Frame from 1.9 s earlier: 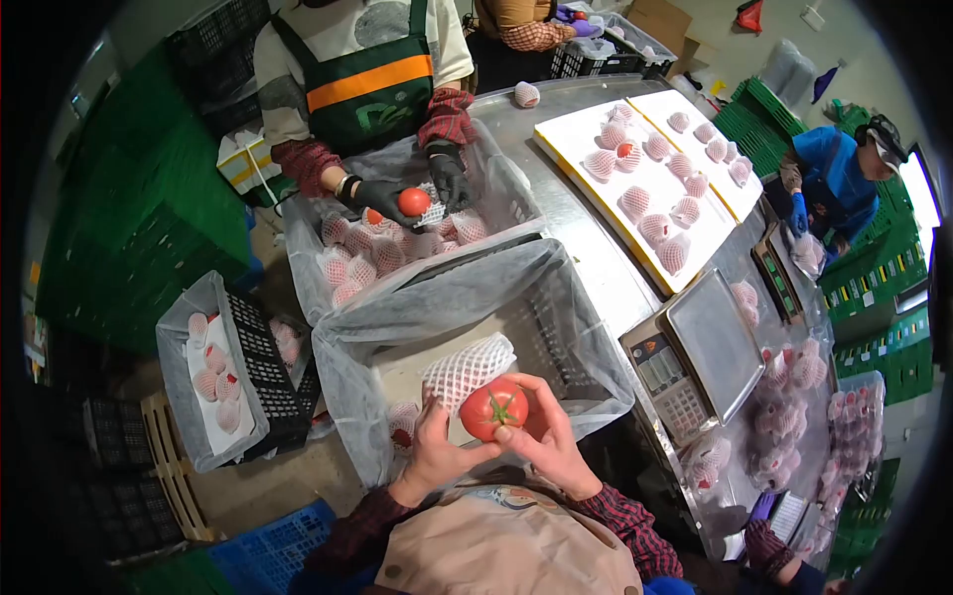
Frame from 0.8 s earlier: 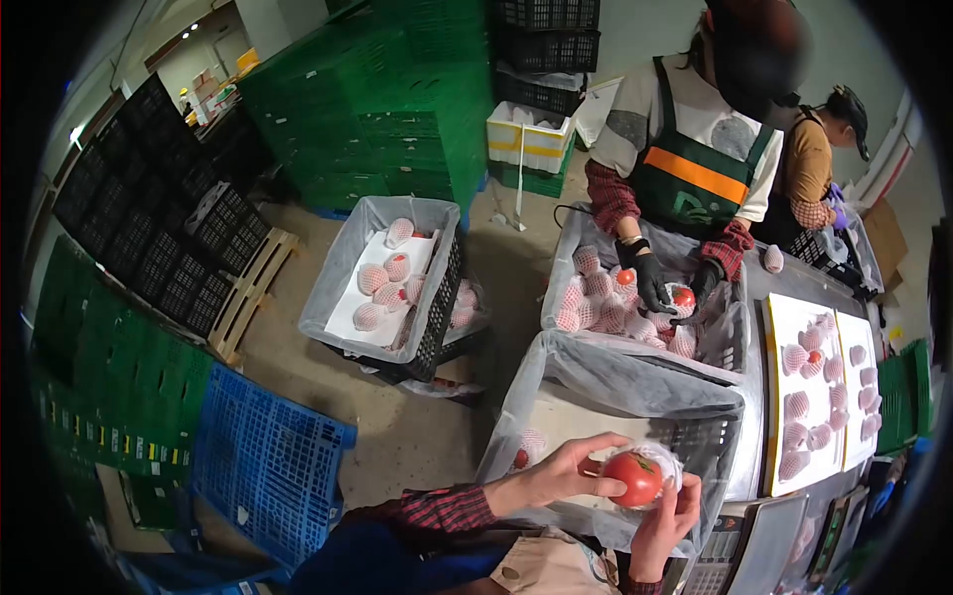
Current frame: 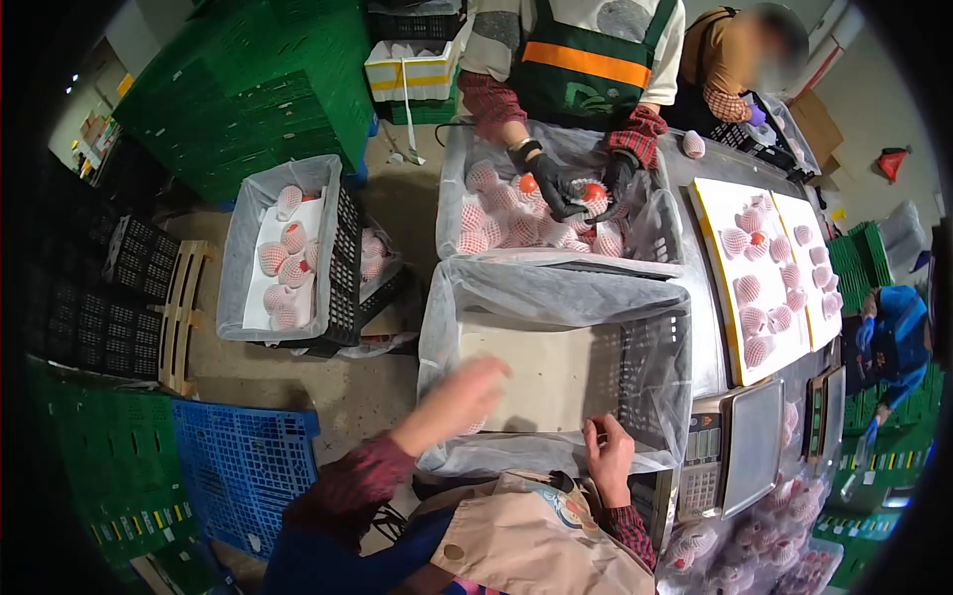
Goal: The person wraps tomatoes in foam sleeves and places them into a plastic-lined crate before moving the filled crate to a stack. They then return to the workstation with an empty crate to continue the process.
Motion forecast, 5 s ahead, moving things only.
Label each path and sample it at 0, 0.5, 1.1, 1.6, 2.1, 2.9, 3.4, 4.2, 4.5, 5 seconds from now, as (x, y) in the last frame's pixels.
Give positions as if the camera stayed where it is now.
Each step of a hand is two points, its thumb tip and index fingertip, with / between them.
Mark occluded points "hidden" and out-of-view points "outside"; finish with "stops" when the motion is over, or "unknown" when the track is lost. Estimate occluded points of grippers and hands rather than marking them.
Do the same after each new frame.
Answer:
red tomato: (468, 398) (475, 395) (604, 397) (594, 429) (630, 416) (601, 418) (501, 389) (295, 322) stops
white foam net sleeve: (472, 391) (476, 385) (604, 391) (615, 408) (602, 377) (579, 385) (511, 385) (295, 322) stops
red tomato: hidden hidden (483, 386) (483, 386) (483, 386) (483, 386) hidden hidden hidden (592, 412)
white foam net sleeve: hidden hidden (483, 386) (483, 386) (483, 386) (483, 386) hidden hidden hidden (594, 407)
left hand: (482, 390)/(486, 381) (494, 411)/(495, 390) (589, 394)/(588, 370) (586, 441)/(608, 393) (615, 425)/(617, 377) (605, 449)/(616, 395) (503, 398)/(502, 356) (503, 377)/(507, 368) (482, 382)/(486, 363) (579, 371)/(595, 393)
right hand: (592, 425)/(595, 425) (592, 428)/(594, 424) (611, 409)/(632, 392) (642, 394)/(634, 388) (663, 417)/(629, 390) (637, 409)/(611, 411) (550, 443)/(563, 437) (583, 429)/(588, 430) (590, 429)/(594, 430) (602, 414)/(619, 392)

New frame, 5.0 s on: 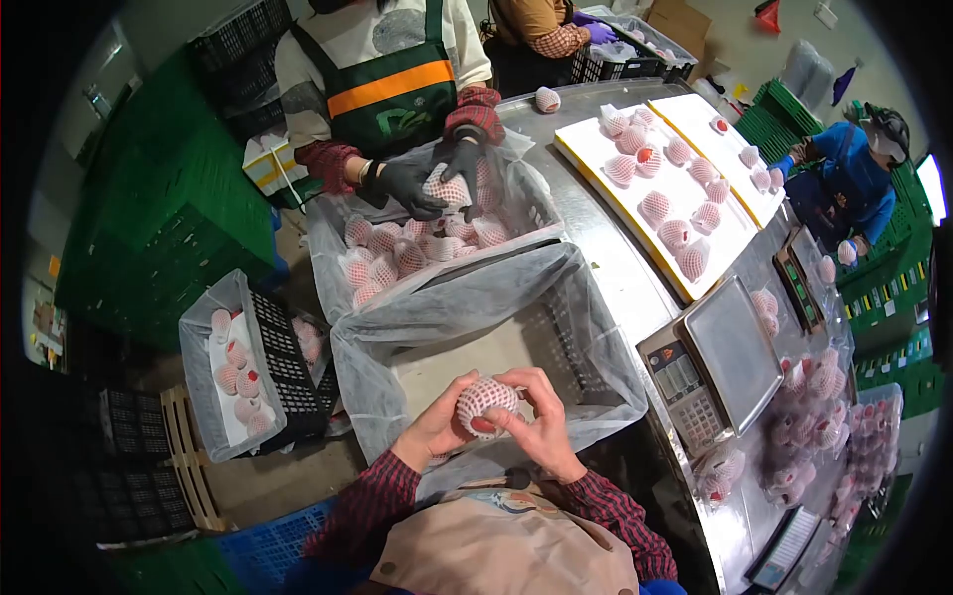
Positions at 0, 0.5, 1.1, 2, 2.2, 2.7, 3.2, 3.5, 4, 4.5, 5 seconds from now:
white foam net sleeve: (485, 403) (477, 388) (495, 392) (459, 371) (452, 381) (457, 386) (462, 383) (465, 384) (463, 378) (449, 386) (450, 387)
left hand: (471, 373)/(500, 386) (453, 381)/(488, 378) (470, 396)/(476, 374) (465, 399)/(469, 391) (452, 389)/(462, 399) (451, 387)/(465, 399) (491, 425)/(478, 391) (487, 414)/(481, 388) (459, 395)/(465, 399) (498, 440)/(462, 385) (487, 439)/(459, 393)
right hand: (493, 408)/(504, 380) (487, 407)/(500, 384) (536, 380)/(533, 381) (507, 403)/(498, 370) (513, 397)/(497, 371) (468, 442)/(496, 374) (477, 432)/(506, 374) (480, 430)/(508, 377) (473, 431)/(503, 376) (491, 432)/(504, 373) (487, 426)/(503, 374)

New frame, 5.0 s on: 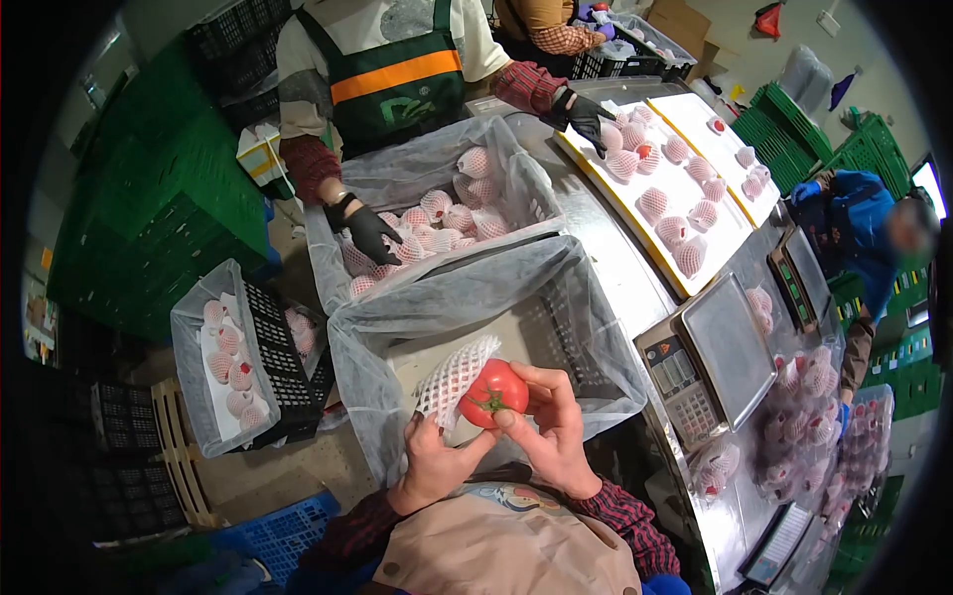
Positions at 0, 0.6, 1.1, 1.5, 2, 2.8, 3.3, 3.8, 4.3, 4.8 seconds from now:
red tomato: (493, 394) (492, 390) (520, 395) (514, 410) (423, 419) (253, 414) stops
white foam net sleeve: (451, 379) (451, 378) (449, 374) (492, 379) (454, 396) (253, 414) stops
red tomato: hidden hidden hidden (420, 443) (420, 443) (420, 443) (447, 416) (485, 378) (486, 401) (479, 404)
white foam net sleeve: hidden hidden hidden (420, 443) (420, 443) (420, 443) (447, 416) (485, 378) (482, 393) (486, 385)
left hand: (493, 431)/(465, 384) (497, 428)/(467, 381) (489, 440)/(454, 366) (505, 457)/(489, 390) (420, 441)/(408, 389) (339, 385)/(337, 370) (448, 443)/(440, 430) (473, 378)/(472, 360) (450, 374)/(489, 372) (479, 404)/(483, 378)
right hand: (497, 417)/(512, 365) (497, 407)/(511, 360) (556, 362)/(478, 406) (536, 380)/(495, 396) (462, 427)/(468, 416) (516, 413)/(516, 409) (518, 406)/(520, 403) (523, 392)/(523, 378) (503, 391)/(511, 382) (519, 365)/(511, 383)

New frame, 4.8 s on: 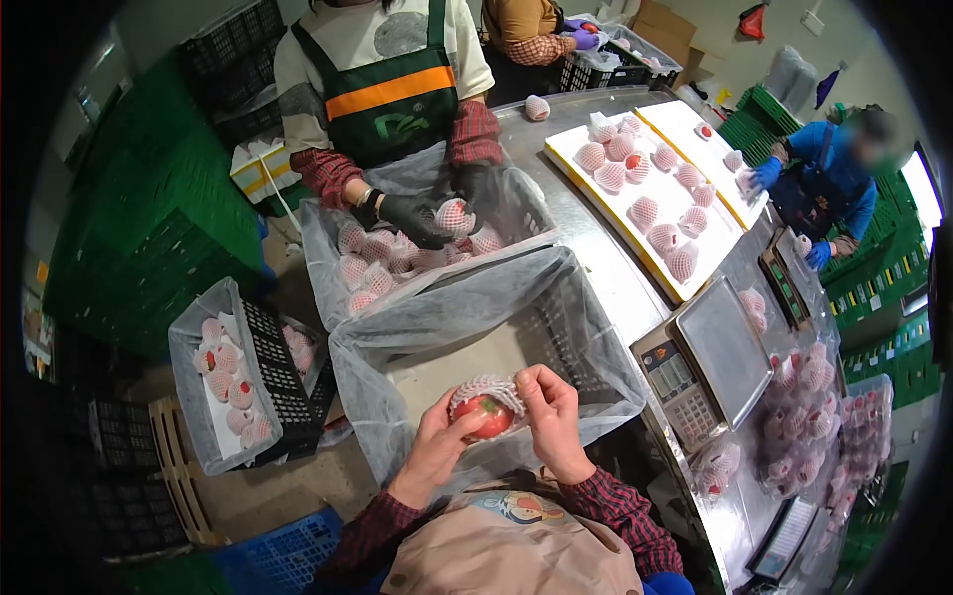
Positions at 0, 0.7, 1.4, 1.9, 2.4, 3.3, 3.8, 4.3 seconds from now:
red tomato: (484, 414) (480, 438) (538, 396) (509, 412) (501, 433) (684, 258) (694, 218) hidden
white foam net sleeve: (490, 394) (504, 405) (451, 380) (475, 383) (520, 409) (684, 258) (694, 218) hidden
left hand: (484, 413)/(486, 388) (457, 452)/(490, 408) (458, 401)/(467, 374) (523, 440)/(501, 381) (489, 463)/(498, 400) (557, 370)/(553, 325) (387, 435)/(349, 413) (374, 456)/(356, 437)
right hand: (522, 374)/(514, 392) (491, 411)/(484, 401) (557, 394)/(526, 364) (542, 381)/(508, 398) (525, 397)/(502, 396) (674, 263)/(677, 252) (693, 235)/(698, 223) (594, 352)/(606, 331)

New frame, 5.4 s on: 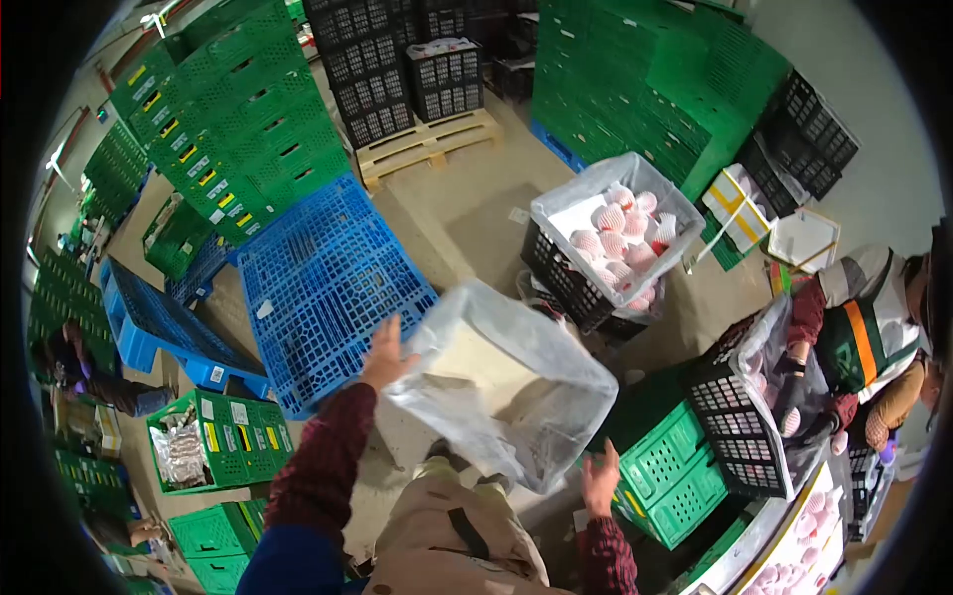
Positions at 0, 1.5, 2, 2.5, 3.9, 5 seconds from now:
plastic-lined crate: (499, 384) (498, 343) stops
left hand: (410, 357)/(395, 320) (345, 278)/(347, 279) (380, 212)/(382, 217) (405, 140)/(405, 145) (428, 63)/(426, 67) (407, 54)/(402, 56)
right hand: (590, 458)/(604, 443) (481, 292)/(481, 298) (511, 186)/(512, 193) (525, 147)/(524, 156) (495, 49)/(495, 52) (472, 47)/(475, 45)

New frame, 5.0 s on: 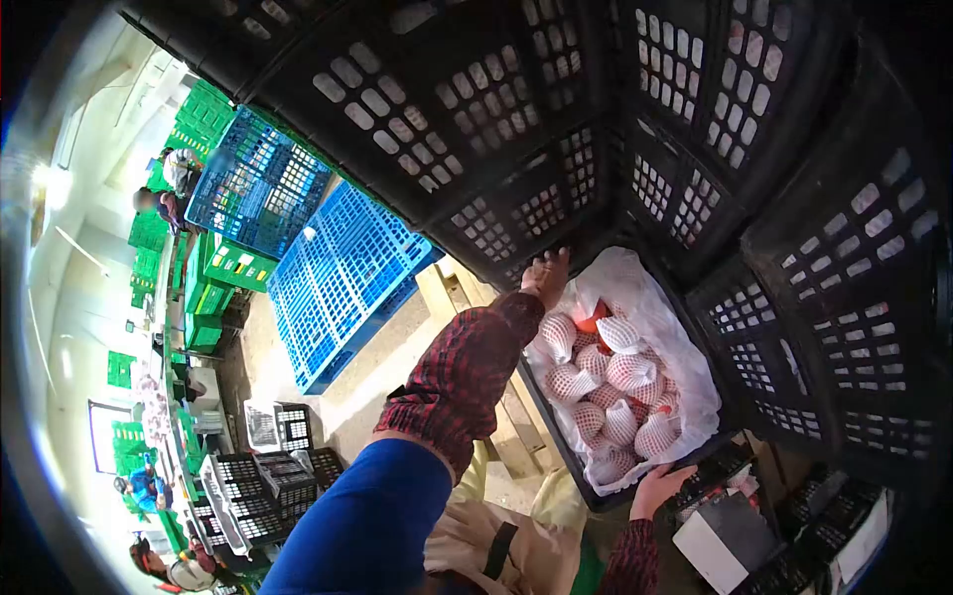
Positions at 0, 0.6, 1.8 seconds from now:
black crate of wrapped tomatoes: (618, 375) (599, 385) (576, 387)
left hand: (559, 270)/(559, 255) (532, 302)/(534, 284) (509, 313)/(509, 311)
right hand: (670, 463)/(695, 465) (682, 472)/(682, 471) (671, 453)/(669, 460)

